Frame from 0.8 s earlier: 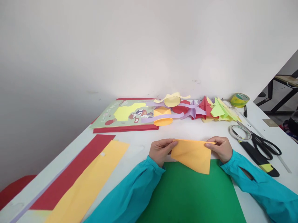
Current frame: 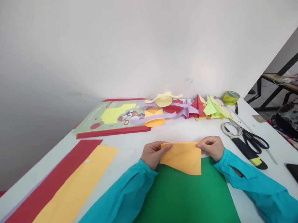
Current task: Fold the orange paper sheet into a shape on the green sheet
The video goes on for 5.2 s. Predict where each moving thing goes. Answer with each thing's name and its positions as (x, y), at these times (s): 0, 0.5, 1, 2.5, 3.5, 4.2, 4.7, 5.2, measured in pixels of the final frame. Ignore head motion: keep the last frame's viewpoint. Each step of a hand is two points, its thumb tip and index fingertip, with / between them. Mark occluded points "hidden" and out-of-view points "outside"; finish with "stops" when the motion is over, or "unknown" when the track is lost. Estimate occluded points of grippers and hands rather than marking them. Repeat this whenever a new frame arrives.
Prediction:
right hand: (195, 145)/(198, 146) (197, 143)/(198, 144) (196, 144)/(198, 144) (199, 142)/(199, 142) (200, 142)/(200, 141) (201, 142)/(201, 141) (203, 141)/(203, 141) (205, 137)/(203, 139)

